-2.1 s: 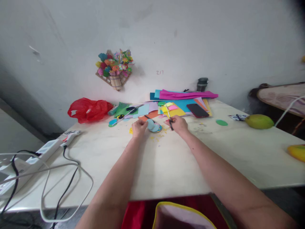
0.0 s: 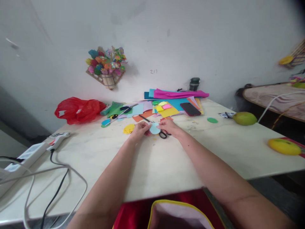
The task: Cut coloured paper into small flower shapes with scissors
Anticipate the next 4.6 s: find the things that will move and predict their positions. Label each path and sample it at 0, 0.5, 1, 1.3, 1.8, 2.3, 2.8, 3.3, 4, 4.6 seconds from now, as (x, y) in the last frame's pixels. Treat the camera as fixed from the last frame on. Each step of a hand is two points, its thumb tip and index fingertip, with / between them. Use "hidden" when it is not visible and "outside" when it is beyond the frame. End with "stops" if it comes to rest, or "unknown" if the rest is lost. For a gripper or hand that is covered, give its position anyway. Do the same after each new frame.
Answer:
light blue paper circle: (155, 128) (151, 124) (151, 125) (152, 126) (151, 125) (153, 123) stops
light blue paper flower: hidden (171, 124) (171, 124) (172, 123) (172, 121) (165, 117) (159, 123) (157, 124) stops
right hand: (156, 126)/(158, 127) (169, 115)/(168, 118) (171, 124)/(176, 121) (171, 124)/(176, 122) (173, 119)/(176, 122) (167, 115)/(170, 119) (160, 121)/(163, 123) (157, 124)/(162, 125) (160, 117)/(160, 119) (159, 118)/(159, 123)

